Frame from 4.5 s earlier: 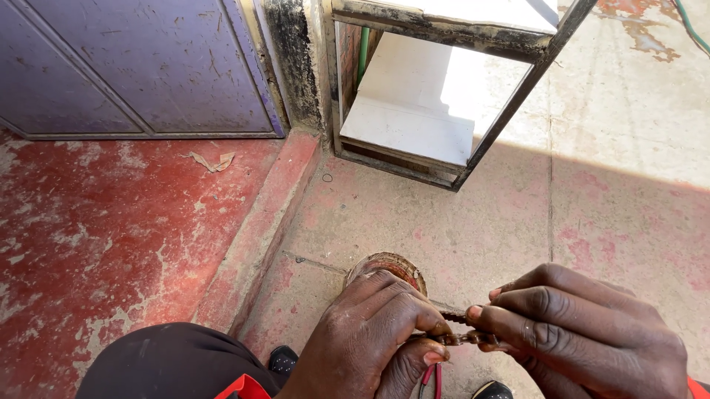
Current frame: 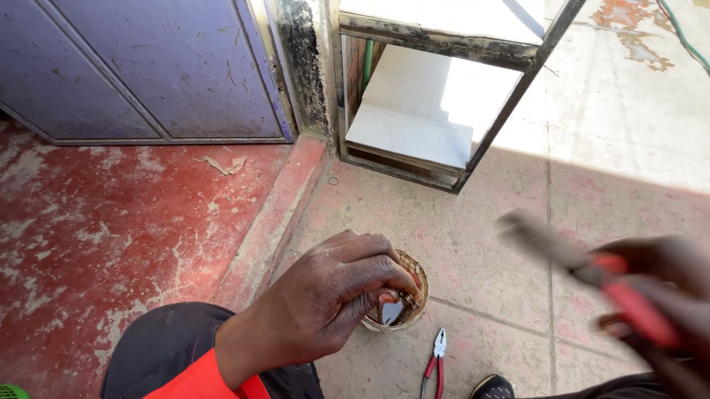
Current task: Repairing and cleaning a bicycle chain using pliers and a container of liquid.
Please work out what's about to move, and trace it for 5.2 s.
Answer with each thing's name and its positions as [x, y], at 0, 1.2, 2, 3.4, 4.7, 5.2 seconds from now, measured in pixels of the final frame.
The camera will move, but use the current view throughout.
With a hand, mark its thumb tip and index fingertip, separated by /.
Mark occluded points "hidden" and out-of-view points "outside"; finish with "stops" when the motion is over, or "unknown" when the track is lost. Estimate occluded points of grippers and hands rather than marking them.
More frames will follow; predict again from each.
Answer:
rusty bicycle chain: [406, 299] [412, 278] [413, 303] [434, 281] [420, 280] [411, 286]
large pliers with orange-red handles: [593, 274] [469, 302] [487, 309] [486, 303] [489, 289] [478, 300]
left hand: [388, 286]/[409, 292] [400, 267]/[405, 269] [429, 371]/[403, 374] [419, 276]/[437, 275] [443, 370]/[430, 371] [442, 375]/[430, 366]
right hand: [614, 286]/[606, 256] [518, 294]/[535, 330] [548, 326]/[532, 321] [531, 329]/[532, 308] [522, 331]/[514, 298] [529, 350]/[502, 301]

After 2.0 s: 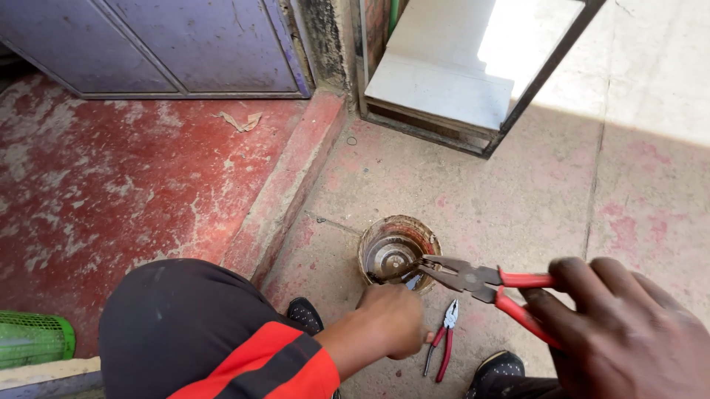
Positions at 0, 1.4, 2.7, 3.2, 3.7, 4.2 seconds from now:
rusty bicycle chain: [408, 272] [428, 250] [418, 247] [411, 253] [416, 250] [420, 251]
large pliers with orange-red handles: [490, 284] [489, 277] [496, 262] [485, 272] [487, 266] [497, 257]
small pliers with crimson handles: [444, 336] [444, 336] [444, 336] [443, 320] [439, 312] [409, 328]
left hand: [422, 341]/[394, 342] [410, 244]/[430, 244] [446, 337]/[433, 337] [448, 341]/[436, 331] [431, 333]/[427, 331] [413, 348]/[395, 360]
right hand: [560, 309]/[540, 301] [538, 311]/[543, 288] [528, 311]/[525, 275] [535, 331]/[512, 276] [530, 320]/[524, 277] [528, 299]/[524, 266]

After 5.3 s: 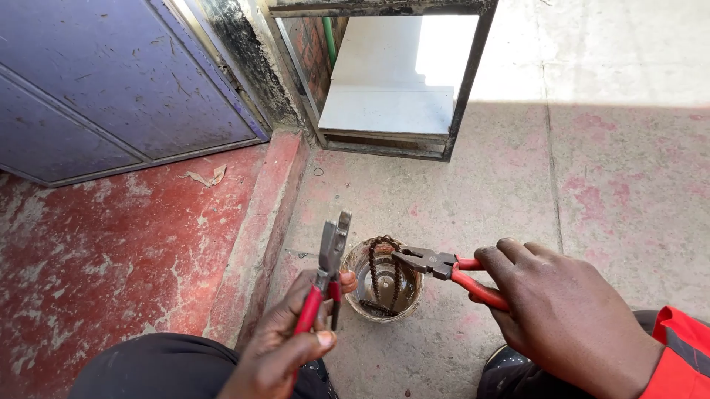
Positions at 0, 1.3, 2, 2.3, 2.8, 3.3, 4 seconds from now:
rusty bicycle chain: [384, 274] [379, 281] [380, 282] [380, 282] [385, 282] [391, 250] [400, 256]
large pliers with orange-red handles: [450, 268] [442, 274] [441, 276] [440, 276] [449, 272] [467, 258] [471, 261]
small pliers with crimson handles: [324, 283] [314, 299] [325, 317] [336, 315] [356, 324] [372, 340] [379, 320]
left hand: [332, 335]/[354, 278] [318, 351]/[327, 327] [329, 327]/[345, 321] [341, 332]/[352, 320] [358, 343]/[357, 298] [367, 320]/[372, 290] [385, 293]/[387, 279]
right hand: [481, 304]/[485, 274] [482, 313]/[480, 281] [475, 307]/[478, 281] [474, 307]/[480, 283] [486, 300]/[487, 280] [497, 289]/[492, 256] [497, 291]/[497, 263]

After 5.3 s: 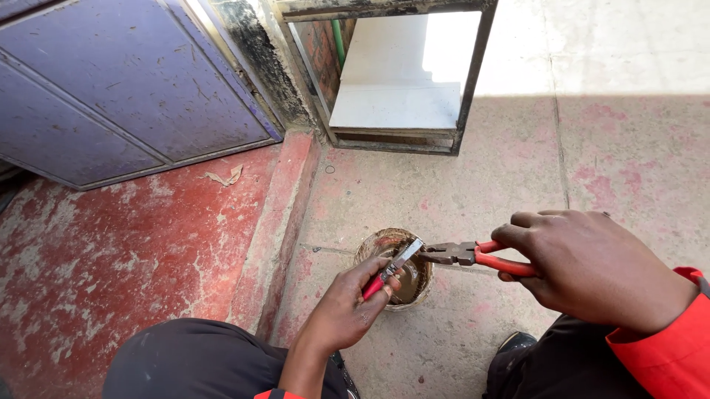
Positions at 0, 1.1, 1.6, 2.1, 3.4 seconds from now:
rusty bicycle chain: [415, 264] [413, 266] [382, 276] [381, 288] [353, 292]
large pliers with orange-red handles: [472, 254] [464, 261] [446, 278] [451, 299] hidden
small pliers with crimson handles: [380, 279] [387, 283] [363, 296] [345, 308] [323, 331]
left hand: [391, 286]/[402, 269] [395, 286]/[385, 285] [369, 301]/[361, 293] [350, 292]/[336, 303] [327, 286]/[319, 302]
right hand: [504, 266]/[493, 249] [514, 279]/[491, 258] [496, 283]/[504, 271] [481, 293]/[501, 253] unknown

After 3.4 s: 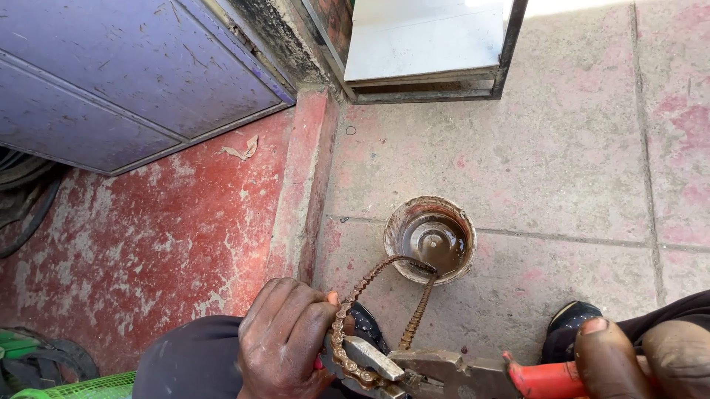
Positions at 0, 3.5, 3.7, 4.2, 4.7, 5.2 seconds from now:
rusty bicycle chain: [372, 305] [387, 310] [383, 307] [387, 311] [392, 308] [390, 318]
large pliers with orange-red handles: hidden hidden hidden [514, 389] [494, 347] [479, 318]
small pliers with crimson handles: [337, 357] [355, 363] [353, 357] [358, 358] [362, 339] [351, 346]
left hand: [338, 301]/[331, 317] [363, 300]/[349, 324] [362, 295]/[352, 314] [368, 297]/[358, 323] [362, 302]/[357, 316] [358, 315]/[349, 323]

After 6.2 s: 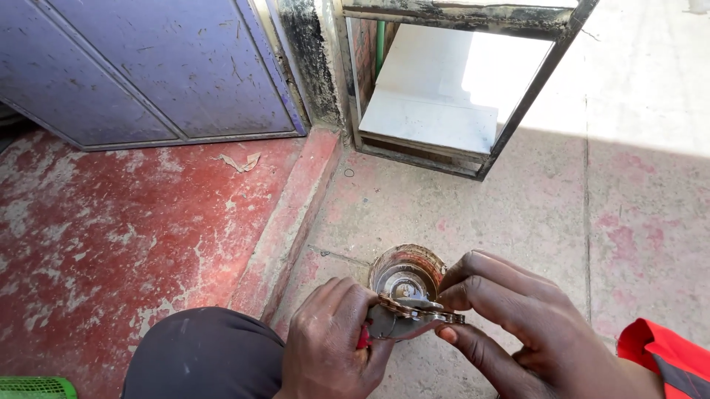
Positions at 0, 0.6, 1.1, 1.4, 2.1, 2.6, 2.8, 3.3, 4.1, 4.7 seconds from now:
rusty bicycle chain: [416, 310] [405, 276] [407, 273] [423, 254] [424, 245] [427, 237] [434, 245] [417, 257] [439, 267] [438, 273]
small pliers with crimson handles: [372, 328] [404, 345] [389, 338] stops
left hand: [391, 312]/[372, 317] [405, 359]/[391, 346] [409, 285]/[408, 259] [411, 250]/[424, 243] [407, 233]/[409, 232] [414, 232]/[412, 237] [407, 226]/[410, 230] [398, 231]/[403, 234] [424, 274]/[428, 273] [423, 283]/[431, 289]
right hand: [443, 333]/[435, 319] [443, 258]/[437, 269] [441, 263]/[433, 272] [443, 239]/[434, 241] [440, 226]/[436, 255] [430, 237]/[448, 264] [441, 229]/[446, 247] [424, 244]/[434, 257] [459, 284]/[453, 273] [442, 294]/[454, 279]

